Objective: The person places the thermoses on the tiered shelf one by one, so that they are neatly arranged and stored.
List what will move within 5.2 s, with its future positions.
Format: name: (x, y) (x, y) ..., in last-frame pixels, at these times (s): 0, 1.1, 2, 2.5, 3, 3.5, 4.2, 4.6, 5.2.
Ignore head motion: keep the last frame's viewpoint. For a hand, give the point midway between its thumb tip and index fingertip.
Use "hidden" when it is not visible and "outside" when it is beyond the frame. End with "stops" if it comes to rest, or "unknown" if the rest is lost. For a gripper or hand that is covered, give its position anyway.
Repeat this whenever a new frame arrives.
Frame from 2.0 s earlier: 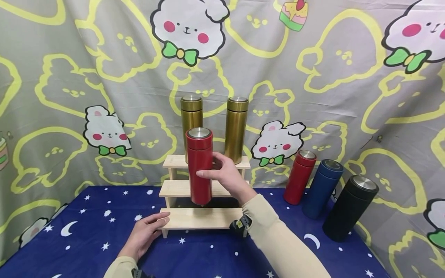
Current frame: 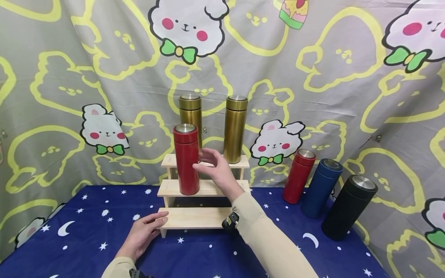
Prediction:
right hand: (197, 157) (237, 176) (286, 190) (307, 201) (327, 212) (352, 220) (357, 208) (348, 209) (346, 211)

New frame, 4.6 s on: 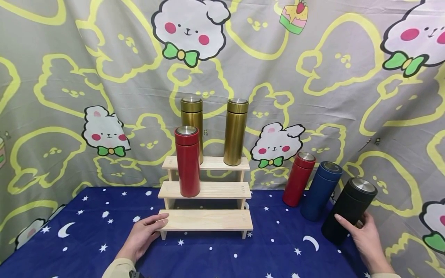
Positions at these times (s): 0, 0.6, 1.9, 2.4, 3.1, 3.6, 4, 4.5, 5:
black thermos: (349, 210) (346, 211) (311, 199) (300, 191) (288, 182) (278, 177) (269, 171) (256, 165) (247, 162)
right hand: (348, 211) (346, 213) (312, 197) (301, 192) (287, 184) (277, 176) (268, 172) (255, 166) (245, 162)

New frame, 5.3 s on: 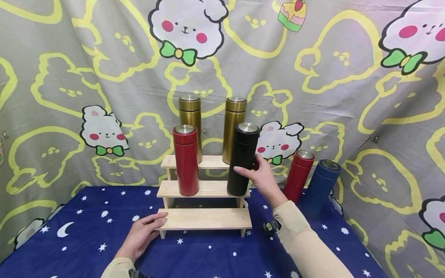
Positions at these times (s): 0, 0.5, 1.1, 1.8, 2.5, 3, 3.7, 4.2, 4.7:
right hand: (240, 160) (240, 162) (243, 163) (261, 171) (285, 180) (314, 188) (343, 190) (333, 192) (328, 191)

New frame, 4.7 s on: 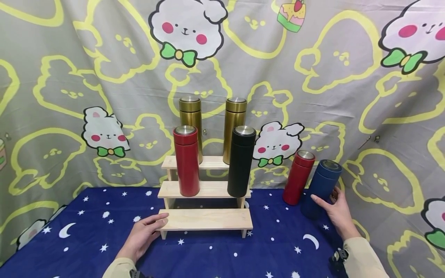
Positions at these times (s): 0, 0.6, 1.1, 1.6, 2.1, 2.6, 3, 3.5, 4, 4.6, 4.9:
blue thermos: (321, 189) (321, 189) (322, 189) (321, 189) (319, 191) (309, 194) (301, 198) (291, 200) (282, 200) (273, 200) (264, 201)
right hand: (329, 192) (324, 191) (326, 190) (325, 188) (322, 190) (312, 191) (304, 193) (294, 194) (284, 195) (274, 196) (265, 197)

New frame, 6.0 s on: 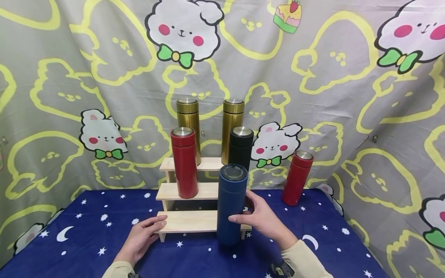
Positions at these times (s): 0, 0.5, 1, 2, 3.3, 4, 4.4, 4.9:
blue thermos: (232, 206) (223, 205) (212, 201) (194, 198) (184, 197) stops
right hand: (231, 203) (222, 202) (211, 200) (193, 198) (183, 197) (198, 201) (212, 198) (234, 197)

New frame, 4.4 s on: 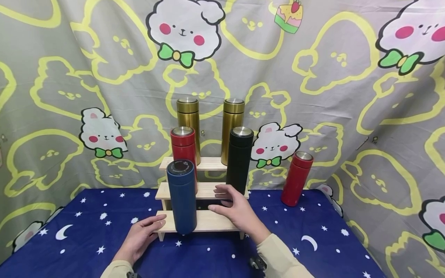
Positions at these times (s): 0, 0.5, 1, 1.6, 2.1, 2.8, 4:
right hand: (212, 198) (234, 197) (255, 196) (286, 194) (299, 191) (309, 184) (304, 174)

